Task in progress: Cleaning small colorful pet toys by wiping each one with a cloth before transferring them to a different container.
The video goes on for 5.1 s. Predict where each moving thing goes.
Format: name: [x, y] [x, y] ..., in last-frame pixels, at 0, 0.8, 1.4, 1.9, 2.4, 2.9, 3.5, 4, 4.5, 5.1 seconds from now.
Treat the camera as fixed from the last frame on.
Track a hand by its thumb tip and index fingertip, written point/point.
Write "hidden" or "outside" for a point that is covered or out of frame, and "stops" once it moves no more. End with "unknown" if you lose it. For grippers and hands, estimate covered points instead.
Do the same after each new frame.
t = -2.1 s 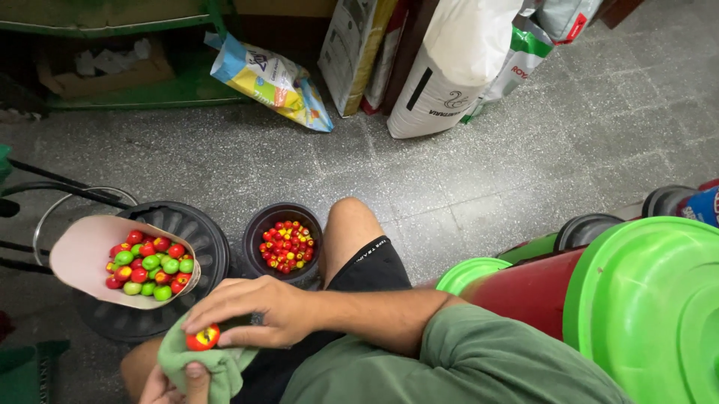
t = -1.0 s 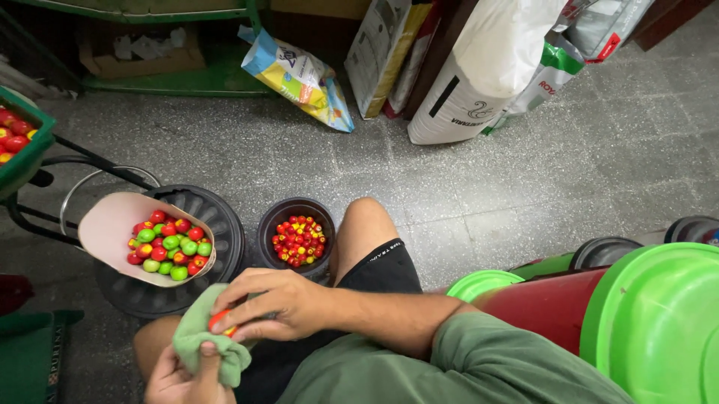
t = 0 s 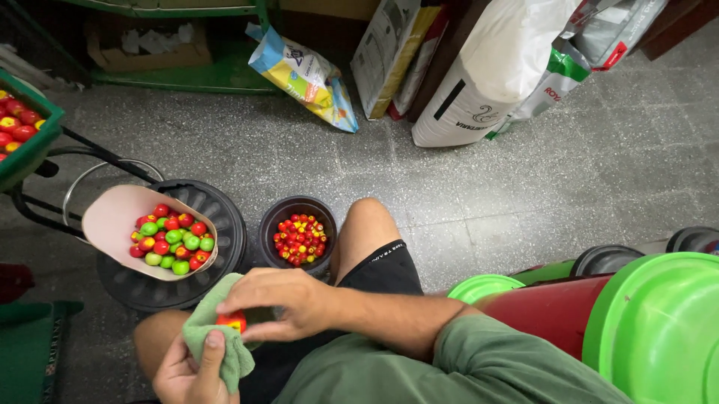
green cloth: [217, 337] [209, 335] [200, 329] [242, 340] [236, 346] [230, 304] [235, 293] [274, 288] [286, 271] [281, 268]
red apple-shaped toy: [231, 323] [226, 327] [226, 335] [259, 353] [251, 359] [264, 259] hidden hidden hidden hidden
left hand: [216, 332]/[209, 314] [211, 335]/[200, 328] [219, 352]/[191, 342] [252, 385]/[230, 351] [225, 329]/[253, 340] [189, 321]/[213, 293] [186, 303]/[221, 282] [216, 285]/[266, 285] [192, 253]/[186, 252] [189, 251]/[176, 245]
right hand: [243, 341]/[220, 311] [240, 346]/[220, 326] [245, 347]/[220, 327] [276, 352]/[250, 337] [269, 359]/[245, 342] [271, 272]/[264, 253] [322, 232]/[317, 222] [283, 276]/[281, 274] [284, 264]/[286, 255] [281, 258]/[281, 252]

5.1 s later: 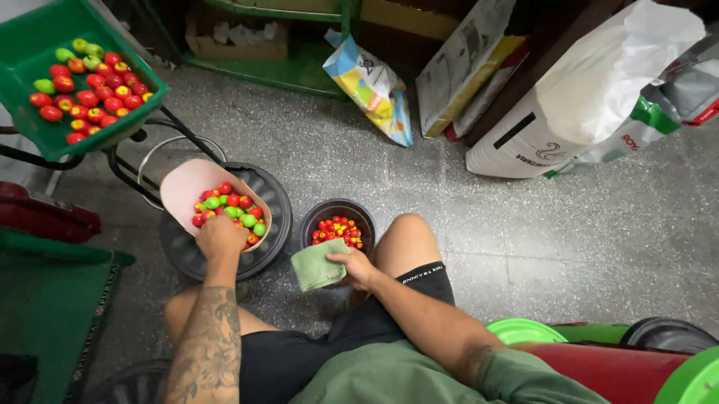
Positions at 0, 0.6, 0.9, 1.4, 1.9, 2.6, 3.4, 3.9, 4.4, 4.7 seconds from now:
green cloth: [319, 265] [307, 288] [324, 304] [331, 301] [333, 304] [327, 304] [320, 291] [310, 286] [311, 284] [302, 277]
red apple-shaped toy: hidden [290, 281] [304, 296] [304, 303] [313, 307] [308, 304] [310, 300] [304, 286] [297, 302] [308, 297]
left hand: [240, 231]/[230, 223] [305, 287]/[285, 271] [311, 298]/[302, 283] [314, 298]/[300, 287] [316, 301]/[313, 292] [317, 314]/[307, 305] [313, 308]/[305, 296] [303, 293]/[300, 281] [308, 300]/[303, 285] [311, 312]/[302, 289]
right hand: [321, 256]/[322, 250] [320, 254]/[287, 263] [328, 299]/[297, 274] [319, 284]/[302, 283] [332, 293]/[301, 283] [322, 294]/[300, 285] [327, 303]/[313, 278] [322, 294]/[306, 269] [318, 294]/[305, 269] [320, 314]/[309, 271]

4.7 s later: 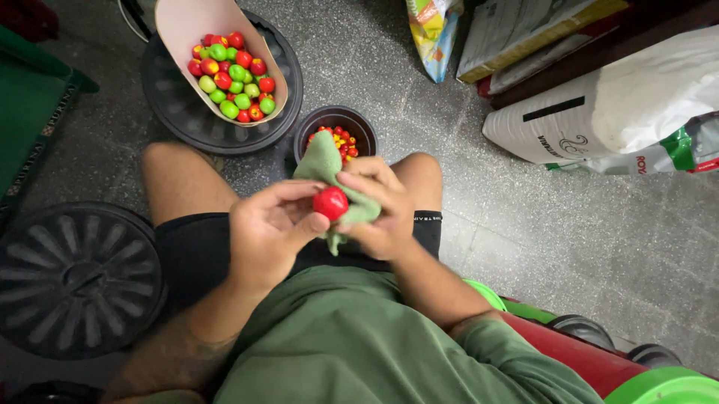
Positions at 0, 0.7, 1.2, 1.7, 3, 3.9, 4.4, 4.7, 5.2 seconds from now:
green cloth: [331, 180] [347, 185] [362, 209] [356, 202] [360, 202] [332, 197] [339, 190] stops
red apple-shaped toy: [330, 203] [341, 211] [331, 222] [332, 216] hidden [342, 213] [348, 217] [344, 217] [342, 217]
left hand: [331, 220]/[324, 192] [340, 221]/[334, 198] [332, 239]/[323, 212] [328, 230]/[324, 203] [351, 227]/[354, 218] [346, 217]/[345, 202] [348, 222]/[347, 201] [347, 224]/[341, 195] [340, 221]/[338, 200]
right hand: [341, 226]/[341, 176] [345, 234]/[346, 184] [375, 249]/[341, 199] [346, 244]/[347, 191] [357, 223]/[350, 201] [358, 213]/[344, 186] [362, 189]/[349, 172] [356, 199]/[343, 178] [339, 194]/[334, 184]

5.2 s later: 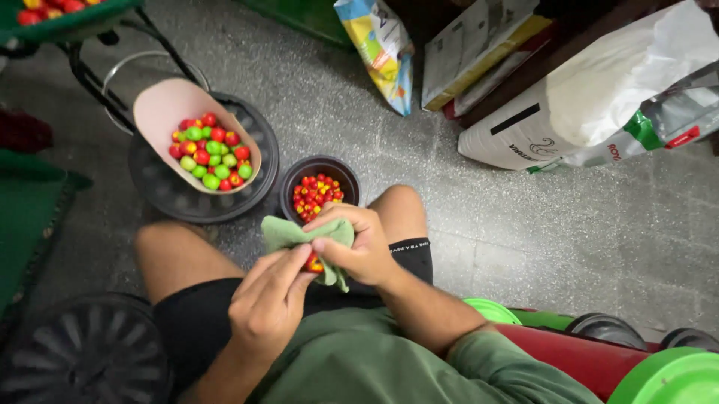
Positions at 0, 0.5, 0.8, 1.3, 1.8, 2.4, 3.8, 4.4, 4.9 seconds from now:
green cloth: [311, 239] [312, 237] [322, 241] [316, 230] [321, 234] [326, 254] [329, 267] [325, 256] [308, 233]
red apple-shaped toy: [315, 263] [305, 259] [309, 259] [305, 244] [310, 252] [308, 197] hidden hidden hidden
red apple-shaped toy: [242, 153] [242, 153] [242, 153] [242, 153] [242, 153] [242, 153] [235, 150] [298, 250] [292, 244]
left hand: [314, 266]/[308, 248] [314, 269]/[296, 249] [305, 273]/[299, 254] [300, 262]/[293, 237] [306, 264]/[299, 242] [311, 207]/[289, 185] [242, 158]/[231, 147] [304, 259]/[292, 241] [299, 250]/[289, 236]
right hand: [311, 241]/[306, 233] [326, 264]/[316, 233] [327, 275]/[325, 240] [314, 267]/[317, 223] [321, 272]/[323, 228] [314, 249]/[315, 241] [315, 266]/[323, 258] [310, 261]/[316, 253] [304, 225]/[304, 225]

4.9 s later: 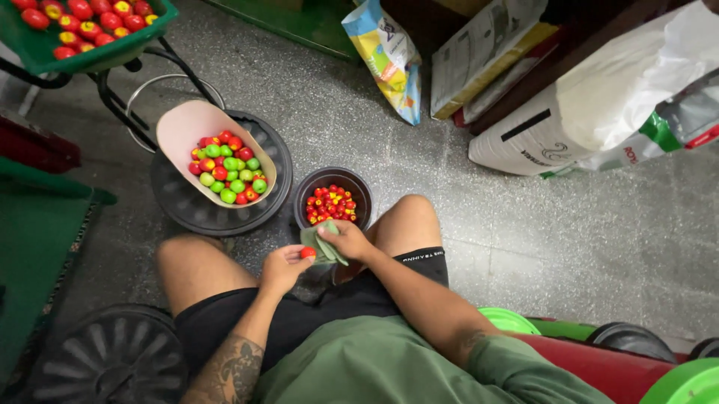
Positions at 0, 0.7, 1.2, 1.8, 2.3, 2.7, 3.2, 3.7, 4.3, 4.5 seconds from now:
green cloth: [322, 242] [315, 247] [307, 240] [310, 241] [312, 241] [314, 241] [316, 247] [319, 256] [322, 248] [324, 252]
red apple-shaped toy: [308, 254] [301, 247] [295, 248] [297, 251] [299, 250] [304, 253] [304, 264] [313, 271] [315, 263] [320, 267]
left hand: [315, 259]/[304, 246] [301, 241]/[298, 239] [293, 245]/[292, 238] [298, 250]/[291, 239] [294, 249]/[289, 234] [298, 252]/[296, 240] [303, 260]/[299, 241] [305, 273]/[308, 256] [306, 272]/[293, 245] [308, 277]/[304, 256]
right hand: [318, 234]/[318, 235] [304, 258]/[302, 234] [299, 267]/[297, 230] [298, 273]/[301, 231] [299, 274]/[305, 229] [301, 277]/[310, 229] [305, 283]/[315, 239] [317, 297]/[327, 250] [318, 285]/[322, 240] [324, 284]/[324, 244]

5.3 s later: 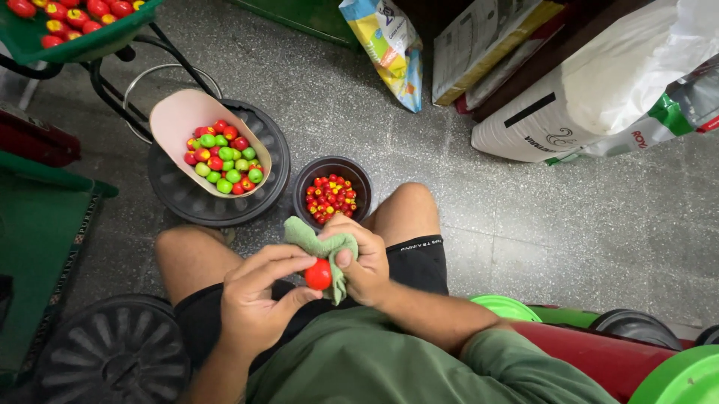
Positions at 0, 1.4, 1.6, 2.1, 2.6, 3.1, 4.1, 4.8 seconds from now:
red apple-shaped toy: [318, 274] [313, 266] [308, 254] [313, 257] [303, 251] [300, 247] [302, 255] [299, 254]
left hand: [320, 288]/[313, 260] [321, 272]/[308, 252] [304, 258]/[310, 243] [308, 268]/[308, 255] [302, 259]/[300, 247] [299, 257]/[290, 240] [305, 262]/[301, 243] [307, 269]/[298, 250]
right hand: [341, 256]/[318, 241] [317, 235]/[330, 250] [322, 244]/[313, 235] [311, 274]/[311, 233] [310, 279]/[298, 225] [319, 254]/[305, 227] [310, 249]/[306, 231] [310, 258]/[304, 228]

